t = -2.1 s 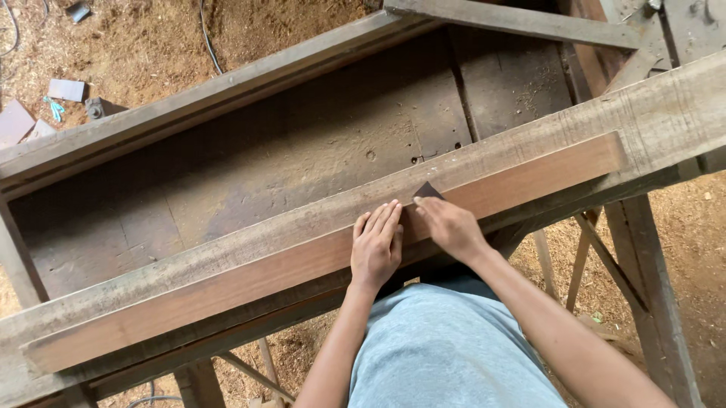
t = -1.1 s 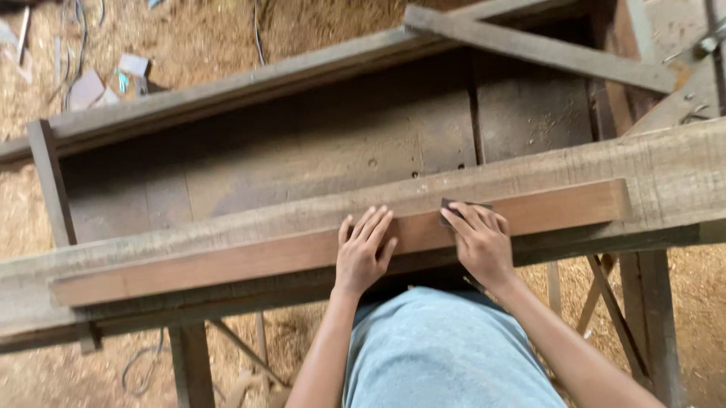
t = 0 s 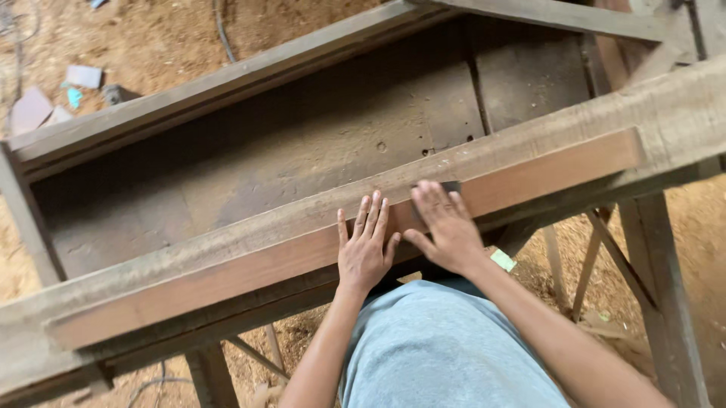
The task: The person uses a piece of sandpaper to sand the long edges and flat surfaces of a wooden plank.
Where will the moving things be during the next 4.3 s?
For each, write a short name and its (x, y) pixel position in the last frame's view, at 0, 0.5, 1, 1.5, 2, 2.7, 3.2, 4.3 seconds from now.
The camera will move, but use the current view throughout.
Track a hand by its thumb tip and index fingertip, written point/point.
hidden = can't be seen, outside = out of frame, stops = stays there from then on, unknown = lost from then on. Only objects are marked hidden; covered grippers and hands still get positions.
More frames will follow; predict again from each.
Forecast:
dark sandpaper piece: (438, 198) (441, 200) (457, 191) (434, 219) (470, 196) (405, 205) (417, 202) (405, 207)
left hand: (398, 234)/(384, 199) (395, 230)/(387, 198) (394, 230)/(387, 199) (395, 230)/(388, 199) (387, 229)/(382, 198) (381, 229)/(369, 199) stops
right hand: (405, 230)/(414, 181) (409, 227)/(419, 178) (412, 216)/(438, 172) (408, 249)/(417, 198) (438, 225)/(449, 184) (408, 223)/(391, 201) (415, 217)/(400, 197) (399, 228)/(388, 195)

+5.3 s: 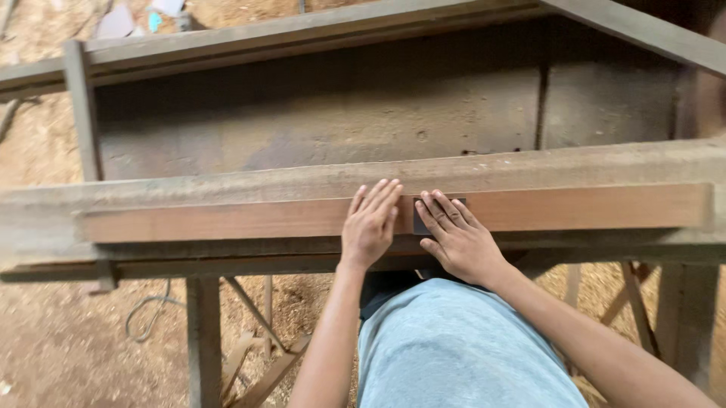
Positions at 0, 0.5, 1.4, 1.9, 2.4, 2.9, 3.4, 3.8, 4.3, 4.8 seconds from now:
dark sandpaper piece: (438, 216) (459, 224) (450, 226) (423, 223) (414, 227) (405, 226) (424, 225) (433, 217) (459, 214) (471, 200)
left hand: (394, 208)/(400, 185) (393, 207)/(400, 185) (392, 211)/(396, 184) (372, 211)/(375, 190) (372, 212)/(380, 192) (368, 219)/(379, 195) (380, 221)/(387, 195) stops
right hand: (426, 242)/(424, 201) (450, 246)/(446, 205) (440, 246)/(429, 212) (416, 246)/(405, 215) (399, 246)/(399, 225) (399, 247)/(399, 223) (403, 248)/(408, 217) (395, 257)/(423, 215) (422, 232)/(437, 205) (445, 221)/(453, 186)

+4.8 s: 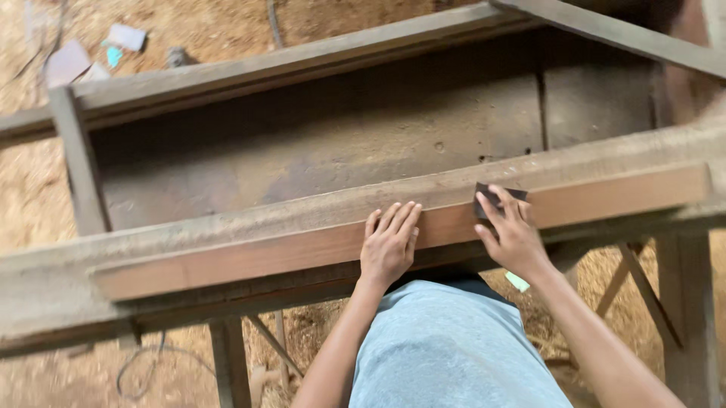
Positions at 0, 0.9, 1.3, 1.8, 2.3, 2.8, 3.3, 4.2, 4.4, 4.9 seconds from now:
dark sandpaper piece: (499, 203) (424, 216) (427, 219) (420, 219) (495, 209) (468, 219) (458, 220) (413, 220) (400, 226) (377, 229)
left hand: (414, 230)/(417, 206) (392, 255)/(374, 212) (398, 254)/(381, 208) (412, 262)/(395, 207) (408, 261)/(417, 220) (403, 261)/(404, 217) (383, 260)/(366, 217) (358, 251)/(353, 218) (359, 251)/(353, 217) (355, 243)/(350, 212)
right hand: (476, 226)/(479, 193) (411, 230)/(406, 206) (397, 230)/(402, 212) (406, 223)/(412, 205) (454, 216)/(460, 193) (441, 249)/(459, 202) (418, 252)/(436, 206) (365, 246)/(387, 198) (365, 250)/(385, 206) (355, 254)/(366, 211)

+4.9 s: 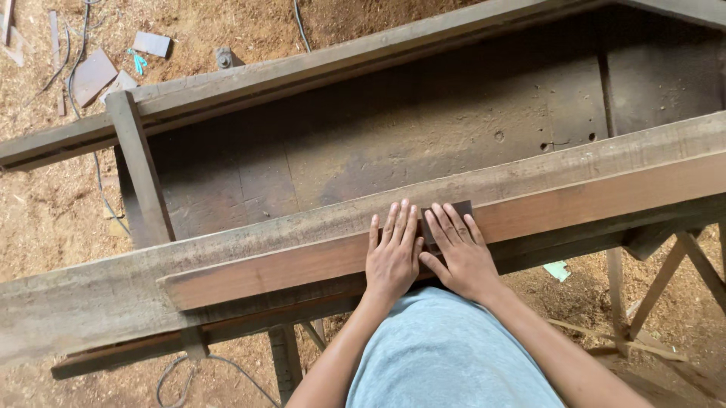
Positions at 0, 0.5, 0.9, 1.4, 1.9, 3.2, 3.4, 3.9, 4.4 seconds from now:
dark sandpaper piece: (447, 222) (445, 217) (435, 225) (461, 235) (449, 231) (484, 221) (473, 226) (479, 234) (471, 237)
left hand: (420, 238)/(413, 207) (409, 236)/(403, 208) (406, 234)/(402, 207) (408, 236)/(405, 209) (407, 236)/(403, 210) (430, 244)/(430, 216) (426, 240)/(429, 214) (439, 261)/(423, 217) (426, 262)/(421, 226)
right hand: (424, 249)/(434, 205) (429, 234)/(422, 209) (417, 250)/(422, 211) (423, 254)/(434, 208) (420, 252)/(432, 206) (462, 257)/(462, 210) (459, 264)/(454, 216) (475, 262)/(456, 231) (470, 261)/(452, 225)

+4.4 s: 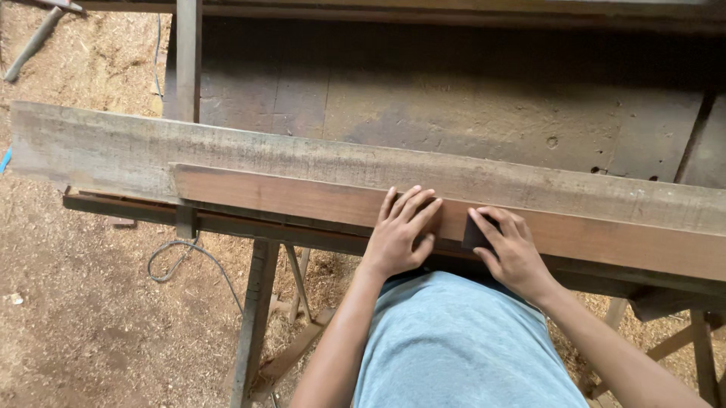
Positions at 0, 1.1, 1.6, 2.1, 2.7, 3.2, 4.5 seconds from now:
dark sandpaper piece: (483, 231) (468, 240) (451, 235) (453, 239) (421, 234) (413, 233) (291, 210)
left hand: (428, 237)/(438, 200) (407, 218)/(416, 198) (405, 218)/(415, 198) (396, 217)/(404, 197) (367, 208)/(368, 184) (358, 206)/(367, 184) (249, 195)/(247, 176)
right hand: (472, 254)/(470, 212) (459, 261)/(463, 219) (446, 255)/(449, 220) (437, 255)/(438, 219) (412, 250)/(414, 215) (396, 247)/(397, 213) (288, 229)/(284, 191)

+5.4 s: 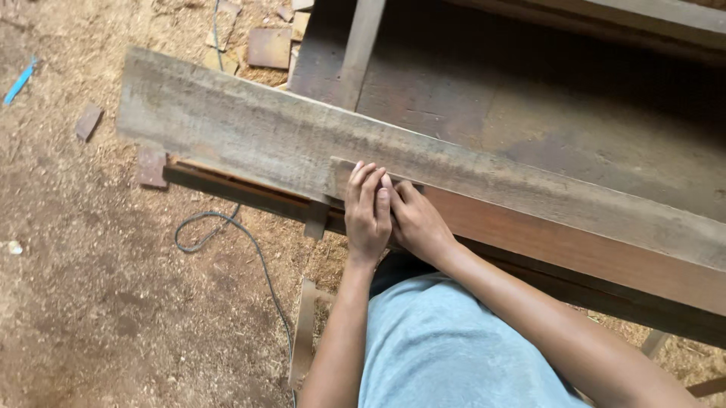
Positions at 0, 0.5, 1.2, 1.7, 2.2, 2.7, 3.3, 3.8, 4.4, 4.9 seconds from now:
dark sandpaper piece: (402, 194) (475, 224) (509, 218) (513, 223) (516, 224) (540, 228) (578, 254) (624, 256) (645, 271) (582, 257)
left hand: (382, 189)/(380, 171) (423, 195)/(427, 179) (449, 196)/(454, 177) (453, 195)/(454, 176) (472, 201)/(473, 180) (496, 213)/(502, 191) (528, 235)/(537, 203) (554, 249)/(560, 209) (546, 240)/(558, 207) (528, 229)/(539, 203)
right hand: (389, 215)/(389, 176) (450, 238)/(457, 202) (469, 227)/(498, 192) (485, 233)/(503, 198) (489, 233)/(507, 199) (516, 228)/(529, 193) (539, 264)/(575, 224) (578, 270)/(618, 234) (592, 261)/(641, 234) (552, 265)/(593, 227)

